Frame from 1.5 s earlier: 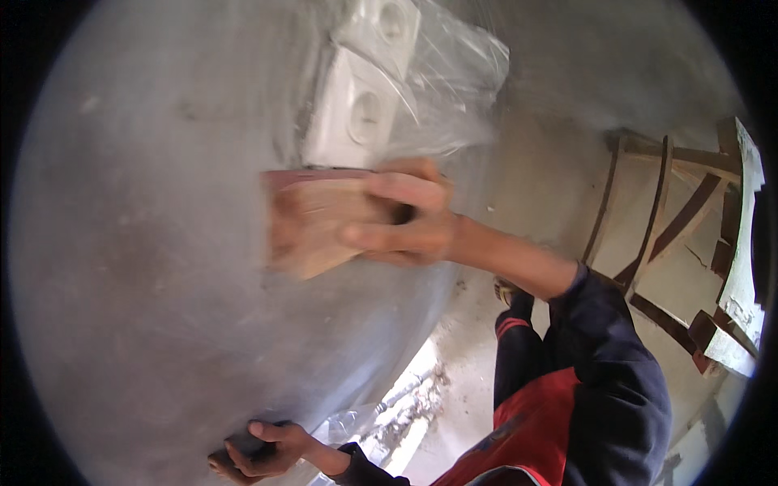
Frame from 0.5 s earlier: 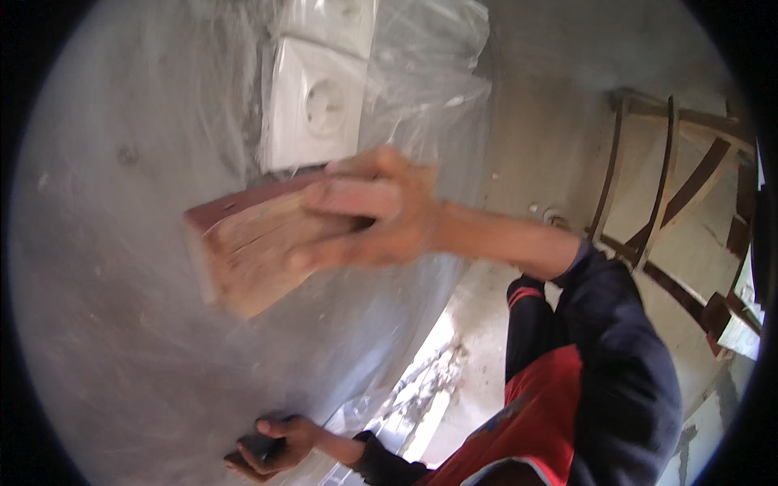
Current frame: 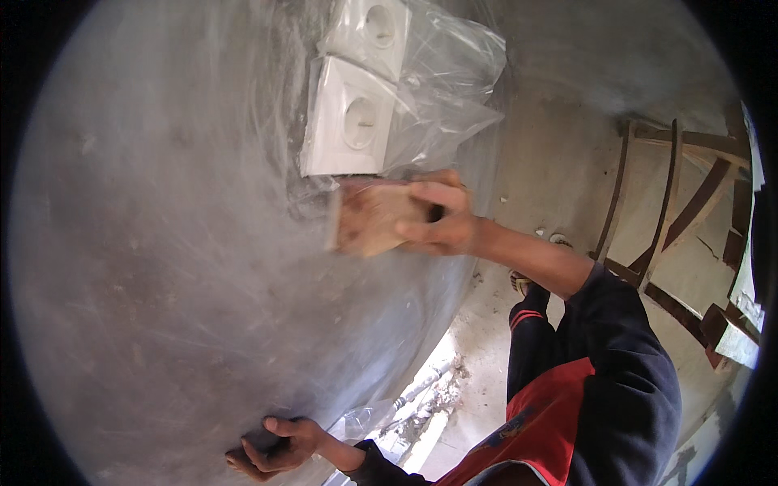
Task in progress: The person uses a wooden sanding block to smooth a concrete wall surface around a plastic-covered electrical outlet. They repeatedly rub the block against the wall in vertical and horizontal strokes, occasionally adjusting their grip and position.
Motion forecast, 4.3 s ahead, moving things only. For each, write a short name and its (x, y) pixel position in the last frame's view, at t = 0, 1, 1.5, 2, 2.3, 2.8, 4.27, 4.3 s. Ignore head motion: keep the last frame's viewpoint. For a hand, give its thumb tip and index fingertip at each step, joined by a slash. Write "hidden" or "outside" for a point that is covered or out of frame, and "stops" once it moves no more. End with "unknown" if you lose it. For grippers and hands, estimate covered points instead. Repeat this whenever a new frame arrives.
wooden sanding block: (387, 216) (477, 279) (485, 344) (340, 313) (271, 238) (273, 92) (313, 6) (302, 44)
left hand: (263, 424)/(238, 440) (269, 405)/(245, 423) (488, 403)/(487, 358) (356, 456)/(326, 400) outside/(222, 485) (231, 475)/outside (226, 484)/(236, 472) outside/(236, 473)
right hand: (387, 243)/(375, 247) (467, 289)/(472, 252) (485, 323)/(487, 262) (328, 339)/(365, 236) (247, 251)/(270, 153) (245, 90)/outside outside (270, 37)/outside

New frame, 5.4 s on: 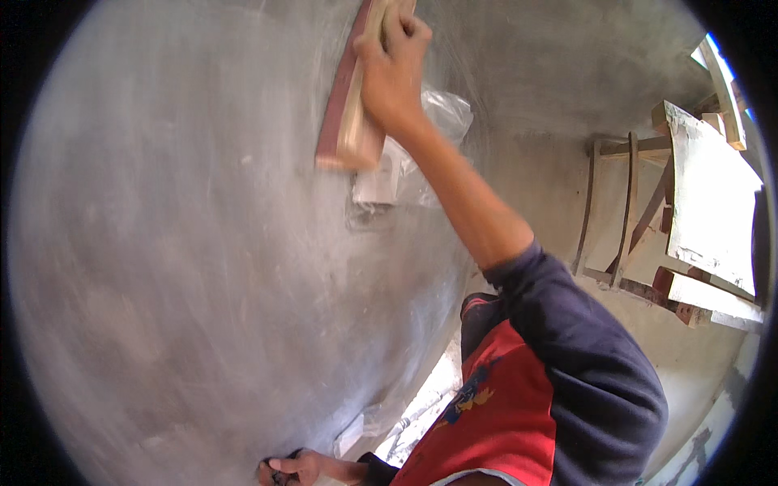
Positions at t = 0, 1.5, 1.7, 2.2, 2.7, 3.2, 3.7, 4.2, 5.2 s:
wooden sanding block: (365, 75) (337, 133) (347, 166) (461, 76) (526, 290) (525, 314) (335, 149) (341, 146) (360, 34)
left hand: (268, 465)/(260, 476) (268, 462)/(261, 485) (270, 465)/(264, 485) (270, 455)/(262, 474) (268, 449)/(258, 467) (269, 451)/(256, 467) (266, 454)/(256, 466) (255, 458)/(246, 474) (256, 454)/(241, 469)
right hand: (347, 79)/(382, 34) (334, 100)/(373, 50) (333, 152)/(362, 92) (474, 40)/(468, 12) (532, 281)/(519, 259) (525, 328)/(536, 276) (317, 154)/(360, 98) (304, 238)/(346, 145) (302, 97)/(359, 27)

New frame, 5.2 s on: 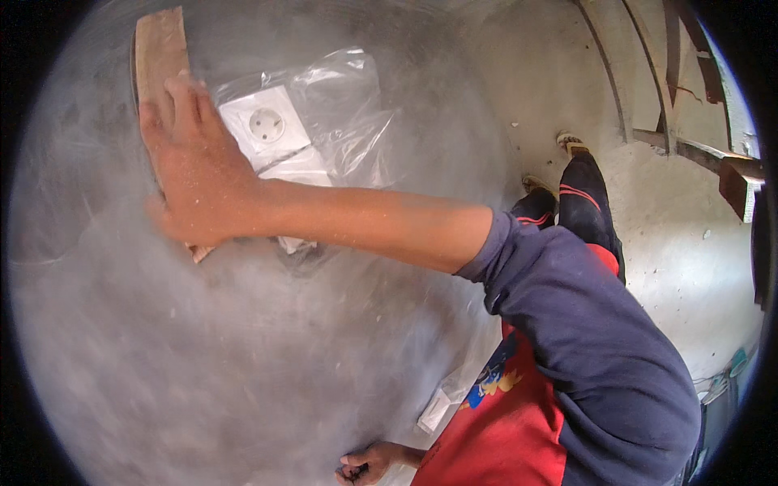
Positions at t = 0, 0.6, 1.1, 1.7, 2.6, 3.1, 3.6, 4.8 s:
wooden sanding block: (168, 122) (188, 151) (181, 141) (176, 133) (217, 208) (204, 137) (197, 178) (326, 276)
left hand: (341, 459)/(336, 473) (354, 466)/(353, 480) (353, 466)/(355, 480) (345, 464)/(350, 478) (348, 466)/(355, 478) (348, 454)/(356, 467) (352, 467)/(366, 473) (351, 448)/(350, 464)
right hand: (178, 213)/(161, 119) (204, 201)/(168, 118) (174, 145)/(154, 71) (171, 147)/(148, 70) (228, 252)/(188, 158) (208, 156)/(183, 90) (219, 209)/(170, 138) (418, 346)/(360, 306)

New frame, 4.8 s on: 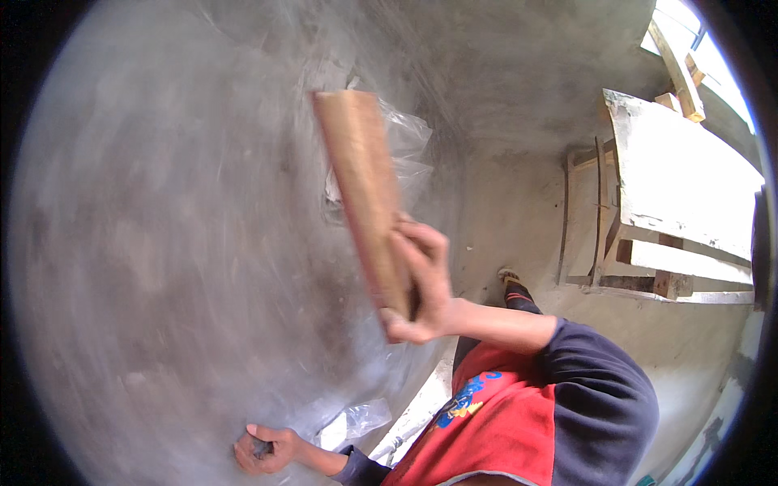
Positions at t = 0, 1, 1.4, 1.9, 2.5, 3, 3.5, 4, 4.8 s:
wooden sanding block: (371, 213) (493, 304) (533, 248) (511, 231) (449, 72) (337, 87) (339, 96) (337, 112) (342, 102)
left hand: (245, 426)/(236, 444) (489, 324)/(502, 308) (527, 273)/(516, 259) (417, 148)/(423, 119) (391, 155)/(388, 155) (387, 182)/(386, 179) (395, 186)/(394, 186) (399, 164)/(399, 159) (189, 246)/(132, 277)
right hand: (391, 310)/(393, 236) (507, 361)/(508, 310) (529, 299)/(538, 257) (520, 276)/(533, 240) (445, 130)/(466, 87) (374, 116)/(373, 66) (372, 112)/(367, 81) (376, 134)/(367, 106) (377, 127)/(367, 103)

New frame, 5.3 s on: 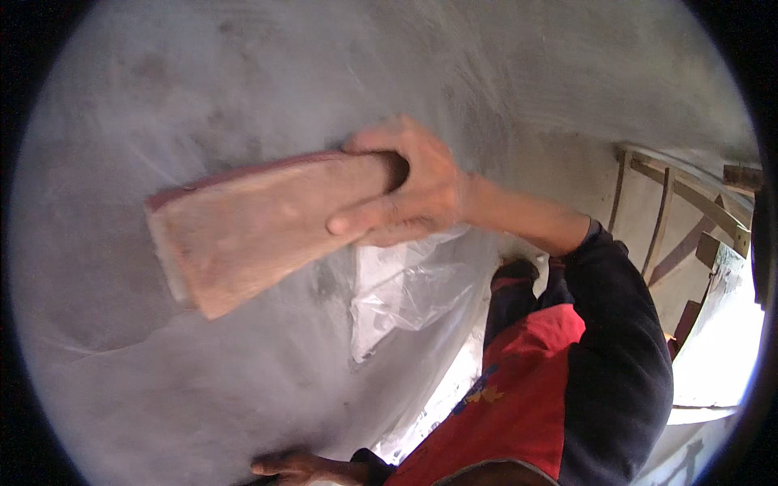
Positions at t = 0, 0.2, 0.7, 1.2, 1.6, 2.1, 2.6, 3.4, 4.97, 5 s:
wooden sanding block: (280, 221) (394, 137) (412, 151) (401, 169) (403, 165) (409, 160) (341, 178) (315, 158) (456, 140) (453, 137)
left hand: (249, 465)/outside (246, 465)/outside (240, 457)/outside (252, 460)/outside (253, 468)/outside (239, 468)/outside (229, 463)/(206, 483) (223, 464)/(203, 481) (243, 462)/(224, 485) (242, 461)/(225, 485)
right hand: (379, 229)/(357, 207) (416, 192)/(410, 138) (429, 194)/(430, 136) (422, 206)/(420, 169) (426, 201)/(423, 172) (429, 207)/(428, 173) (387, 210)/(373, 190) (373, 201)/(344, 183) (472, 185)/(482, 151) (470, 185)/(480, 150)

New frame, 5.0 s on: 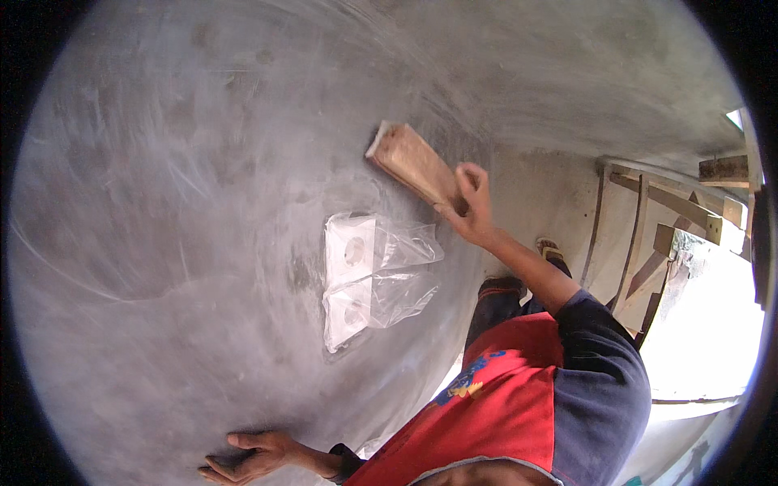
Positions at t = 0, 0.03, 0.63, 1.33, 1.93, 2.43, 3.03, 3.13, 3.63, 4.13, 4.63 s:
wooden sanding block: (422, 169) (418, 166) (383, 178) (199, 60) (93, 227) (102, 169) hidden (32, 270) (142, 250) (107, 138) (185, 59)
left hand: (225, 433)/(205, 457) (225, 433)/(205, 456) (230, 435)/(209, 455) (242, 437)/(215, 453) (273, 473)/outside (271, 465)/(266, 479) (272, 466)/(265, 475) (274, 469)/(268, 477) (271, 468)/(268, 482) (270, 469)/(261, 485) (274, 466)/(263, 479)
right hand: (437, 207)/(443, 177) (435, 207)/(440, 176) (407, 214)/(400, 189) (244, 121)/(234, 50) (147, 206)/(91, 158) (160, 210)/(101, 165) unknown

